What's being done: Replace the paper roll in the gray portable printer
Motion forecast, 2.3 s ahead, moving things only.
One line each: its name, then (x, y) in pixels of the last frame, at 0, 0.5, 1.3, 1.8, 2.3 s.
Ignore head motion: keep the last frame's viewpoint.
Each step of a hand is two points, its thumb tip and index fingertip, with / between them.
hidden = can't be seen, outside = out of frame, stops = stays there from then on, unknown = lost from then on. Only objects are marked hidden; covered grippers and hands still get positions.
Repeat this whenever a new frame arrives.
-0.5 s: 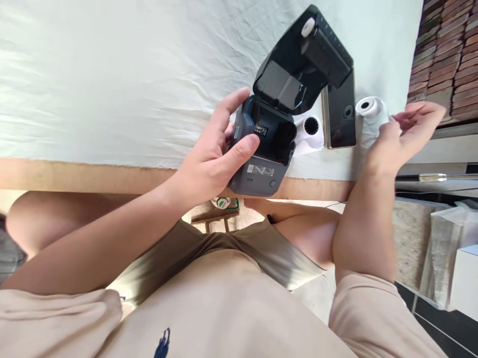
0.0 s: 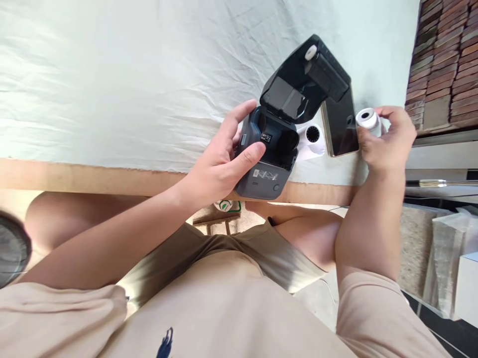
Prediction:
gray portable printer: (272, 144) (270, 145) (271, 148) (271, 146) (270, 158)
thick paper roll with narrow core: (370, 123) (319, 159) (294, 154) (273, 161) (266, 189)
left hand: (264, 147)/(257, 104) (265, 149)/(259, 102) (263, 150)/(254, 101) (268, 186)/(254, 100) (255, 207)/(251, 94)
right hand: (353, 118)/(370, 114) (297, 164)/(299, 137) (300, 175)/(287, 150) (306, 203)/(286, 189) unknown

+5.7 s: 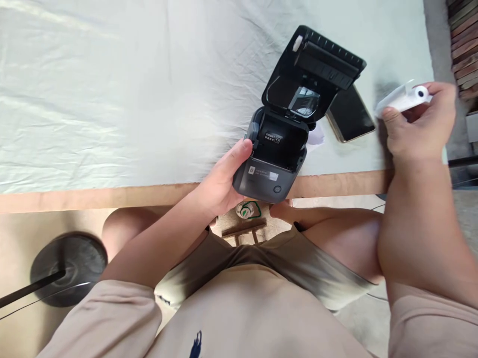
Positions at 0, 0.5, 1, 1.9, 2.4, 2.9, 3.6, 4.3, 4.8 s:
gray portable printer: (276, 144) (265, 134) (266, 139) (268, 139) (270, 145) (269, 152) (272, 144) (266, 141) (262, 140)
thin paper roll with wide black core: (316, 135) (307, 130) (317, 150) (274, 157) (272, 181) (262, 187) (269, 157) (280, 157) (329, 115)
left hand: (256, 132)/(278, 148) (232, 123)/(266, 144) (250, 125)/(269, 140) (273, 179)/(260, 140) (263, 173)/(258, 135) (228, 129)/(259, 139) (250, 137)/(270, 151) unknown
right hand: (386, 121)/(427, 78) (280, 143)/(288, 117) (297, 164)/(300, 135) (313, 135)/(308, 109) (260, 153)/(267, 109) (273, 164)/(274, 101) (339, 107)/(322, 103) (287, 156)/(280, 138) (334, 114)/(329, 107)

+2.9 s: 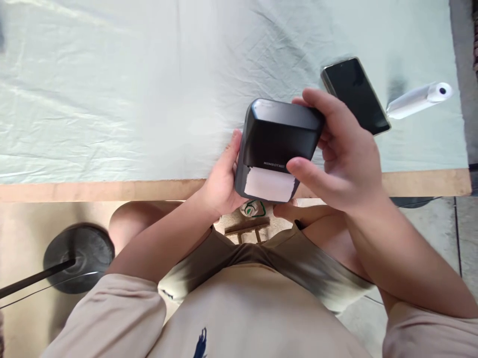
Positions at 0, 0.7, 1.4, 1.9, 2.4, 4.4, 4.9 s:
gray portable printer: (278, 149) (282, 141) (274, 138) (270, 137) (272, 136) (279, 137) (274, 141)
thin paper roll with wide black core: (269, 185) (278, 155) (289, 155) (342, 112) (316, 127) hidden hidden
thick paper roll with narrow core: (419, 100) (419, 100) (419, 100) (419, 100) (419, 100) hidden (289, 144)
left hand: (237, 126)/(268, 136) (260, 134)/(279, 148) unknown
right hand: (282, 162)/(285, 96) (358, 101)/(339, 97) (296, 154)/(290, 135) (349, 110)/(342, 104) (312, 148)/(317, 109) unknown

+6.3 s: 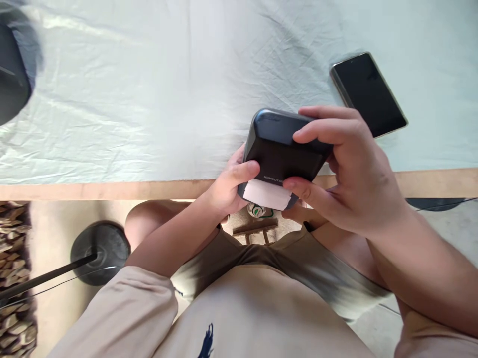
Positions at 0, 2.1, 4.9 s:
gray portable printer: (282, 156) (299, 149) (283, 154)
thin paper roll with wide black core: (341, 133) (341, 133) (275, 188)
thick paper roll with narrow core: (267, 194) outside (440, 103)
left hand: (263, 148)/(276, 148) (282, 133)/(284, 143) (259, 125)/(274, 137)
right hand: (290, 178)/(284, 148) (464, 82)/outside (292, 177)/(307, 106)

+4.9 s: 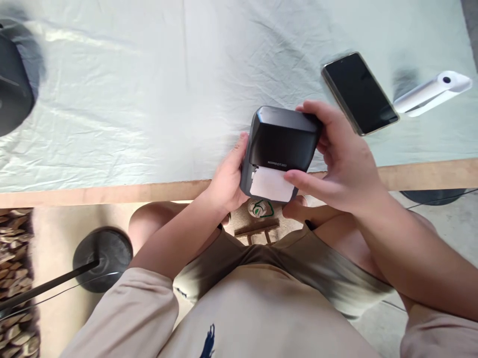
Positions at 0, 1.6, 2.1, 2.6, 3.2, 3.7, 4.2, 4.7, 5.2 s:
gray portable printer: (278, 152) (283, 143) (284, 143) (287, 142) (282, 143) (287, 145) (281, 154) (283, 159) (277, 157)
thin paper roll with wide black core: (271, 185) (334, 120) (334, 130) (334, 130) (334, 130) (334, 130) hidden hidden hidden
thick paper roll with narrow core: (431, 94) (431, 94) (431, 90) (323, 142) (279, 151) (286, 163) (268, 193) (271, 192) (266, 189)
left hand: (253, 125)/(269, 136) (269, 125)/(276, 142) (272, 129)/(279, 143) (270, 128)/(274, 134) (272, 136)/(270, 136) (290, 172)/(268, 132) (259, 148)/(275, 133) (263, 143)/(278, 137) (250, 128)/(270, 142)
right hand: (288, 174)/(298, 104) (310, 146)/(328, 114) (399, 101)/(441, 74) (300, 154)/(305, 133) (282, 167)/(289, 169) (297, 163)/(291, 137) unknown

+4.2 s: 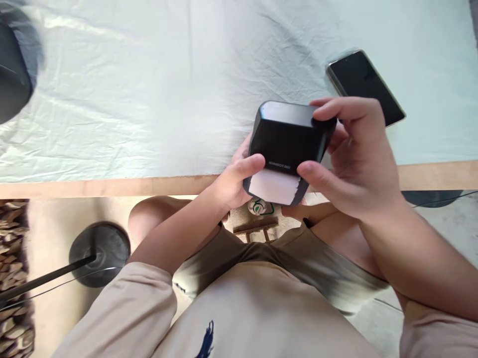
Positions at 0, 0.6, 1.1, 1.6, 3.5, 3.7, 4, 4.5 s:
gray portable printer: (288, 149) (288, 154) (283, 152) (296, 145) stops
thin paper roll with wide black core: hidden hidden hidden hidden (380, 102) (410, 110) (318, 142) (294, 159)
thick paper roll with narrow core: (274, 187) (274, 187) (267, 183) (293, 158) (461, 96) stops
left hand: (267, 142)/(281, 128) (269, 138)/(283, 133) (256, 123)/(275, 137) (276, 129)/(291, 137) (275, 125)/(288, 145) (281, 127)/(285, 142) (291, 134)/(290, 136) (301, 161)/(281, 140)

